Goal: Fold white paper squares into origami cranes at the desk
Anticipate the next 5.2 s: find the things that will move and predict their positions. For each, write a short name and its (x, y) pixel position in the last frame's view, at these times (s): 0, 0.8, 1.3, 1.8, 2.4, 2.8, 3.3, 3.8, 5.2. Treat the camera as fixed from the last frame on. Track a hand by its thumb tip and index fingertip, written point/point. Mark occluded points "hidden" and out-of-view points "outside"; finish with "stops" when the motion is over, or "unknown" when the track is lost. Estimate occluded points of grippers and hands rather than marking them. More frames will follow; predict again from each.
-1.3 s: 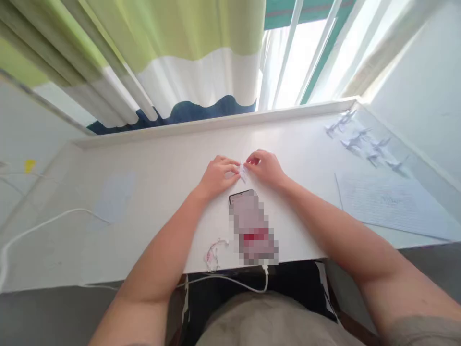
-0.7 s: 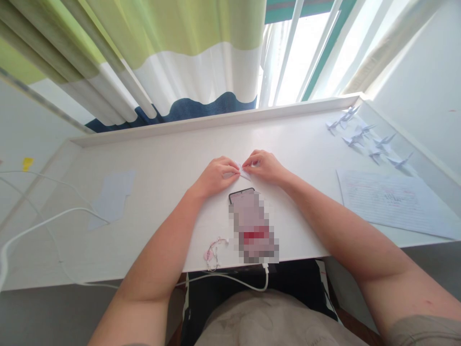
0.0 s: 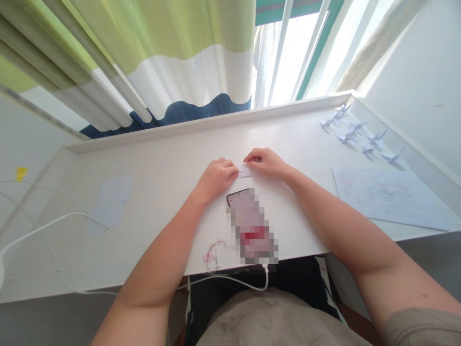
left hand: (237, 173)/(238, 178) (238, 173)/(240, 177) (239, 172)/(240, 172) (240, 174)/(241, 177) (238, 170)/(240, 173) (238, 171)/(239, 175) (237, 170)/(239, 173) (238, 170)/(239, 173) (234, 166)/(236, 163)
right hand: (249, 164)/(243, 166) (245, 168)/(244, 171) (242, 173)/(240, 177) (242, 173)/(240, 177) (241, 170)/(239, 173) (242, 170)/(240, 174) (243, 169)/(240, 172) (244, 169)/(243, 173) (244, 169)/(241, 168)

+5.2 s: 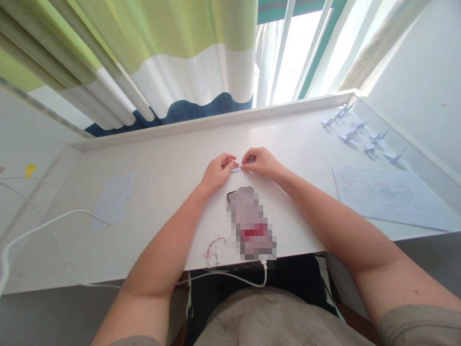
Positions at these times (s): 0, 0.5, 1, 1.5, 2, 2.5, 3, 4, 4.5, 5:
left hand: (234, 164)/(237, 161) (238, 167)/(239, 164) (235, 171)/(238, 163) (238, 171)/(239, 164) (240, 169)/(239, 163) (239, 170)/(239, 163) (237, 170)/(237, 163) (238, 172)/(238, 169) (242, 168)/(236, 164) (245, 163)/(237, 163)
right hand: (244, 168)/(241, 167) (243, 167)/(239, 168) (242, 167)/(241, 169) (240, 167)/(240, 169) (240, 168)/(240, 168) (246, 164)/(241, 163) (252, 158)/(245, 156) (246, 157)/(243, 165) (247, 157)/(241, 162) (238, 160)/(241, 167)

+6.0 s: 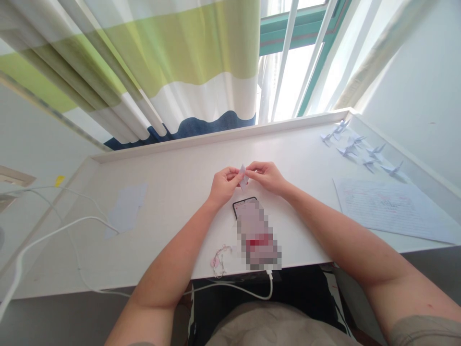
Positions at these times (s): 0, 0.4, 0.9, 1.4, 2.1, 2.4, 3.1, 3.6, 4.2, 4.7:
left hand: (248, 172)/(242, 175) (247, 171)/(241, 175) (243, 168)/(238, 171) (244, 172)/(241, 171) (242, 172)/(240, 173) (242, 172)/(240, 171) (242, 174)/(239, 169) (241, 174)/(237, 167) (244, 170)/(242, 174) (244, 171)/(241, 174)

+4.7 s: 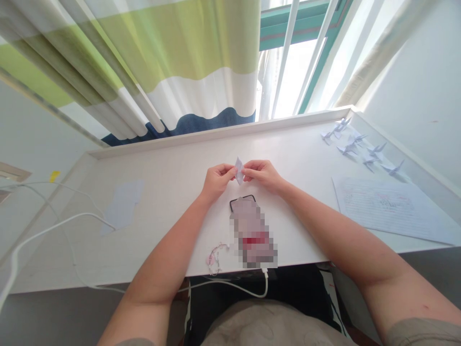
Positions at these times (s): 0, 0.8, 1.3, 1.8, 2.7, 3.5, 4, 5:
small white folded origami paper: (239, 172) (240, 176) (240, 174) (241, 176) (242, 179) (242, 175) (237, 179) (239, 185)
left hand: (241, 168)/(238, 172) (243, 173)/(239, 177) (245, 176)/(242, 179) (248, 178)/(244, 181) (248, 181)/(244, 185) (247, 178)/(243, 182) (242, 169)/(241, 171) (248, 173)/(241, 176)

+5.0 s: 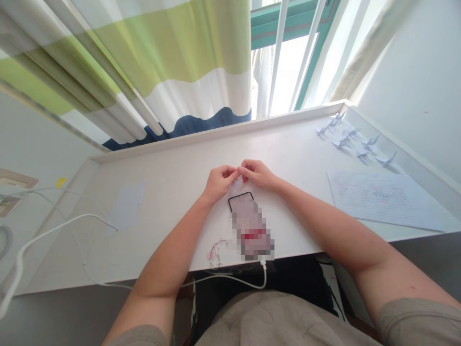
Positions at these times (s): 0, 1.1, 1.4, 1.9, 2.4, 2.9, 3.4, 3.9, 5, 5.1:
small white folded origami paper: (236, 183) (234, 172) (238, 171) (236, 173) (237, 172) (237, 172) (239, 170) (238, 170) (236, 171) (234, 171)
left hand: (244, 171)/(239, 175) (235, 167)/(232, 171) (239, 171)/(236, 169) (239, 168)/(237, 173) (239, 168)/(235, 172) (240, 168)/(237, 171) (239, 169)/(236, 170) (237, 170)/(235, 170) (236, 167)/(232, 173) (234, 166)/(231, 170)
right hand: (236, 169)/(243, 175) (237, 174)/(234, 176) (237, 169)/(236, 170) (236, 170)/(236, 169) (236, 169)/(236, 167) (235, 170)/(236, 170) (235, 170)/(236, 168) (235, 170)/(236, 171) (237, 167)/(232, 167) (235, 176)/(230, 173)

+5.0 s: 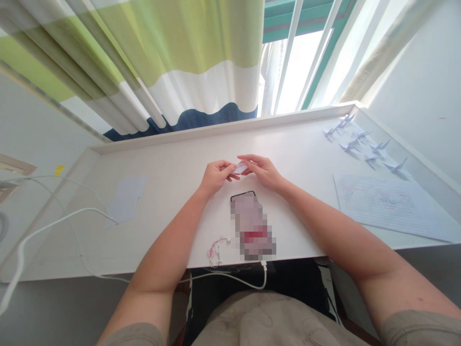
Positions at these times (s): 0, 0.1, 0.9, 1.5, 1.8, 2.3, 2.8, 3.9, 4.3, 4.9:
left hand: (240, 164)/(236, 170) (238, 163)/(235, 167) (243, 166)/(242, 166) (245, 169)/(243, 166) (245, 167)/(241, 166) (247, 170)/(244, 173) (247, 169)/(245, 172) (247, 167)/(245, 173) (245, 165)/(249, 171) (246, 167)/(244, 171)
right hand: (242, 164)/(236, 164) (239, 173)/(234, 170) (240, 168)/(243, 163) (241, 163)/(243, 161) (242, 162)/(244, 157) (243, 163)/(244, 157) (241, 165)/(243, 166) (242, 162)/(243, 168) (242, 164)/(245, 168) (241, 167)/(241, 170)

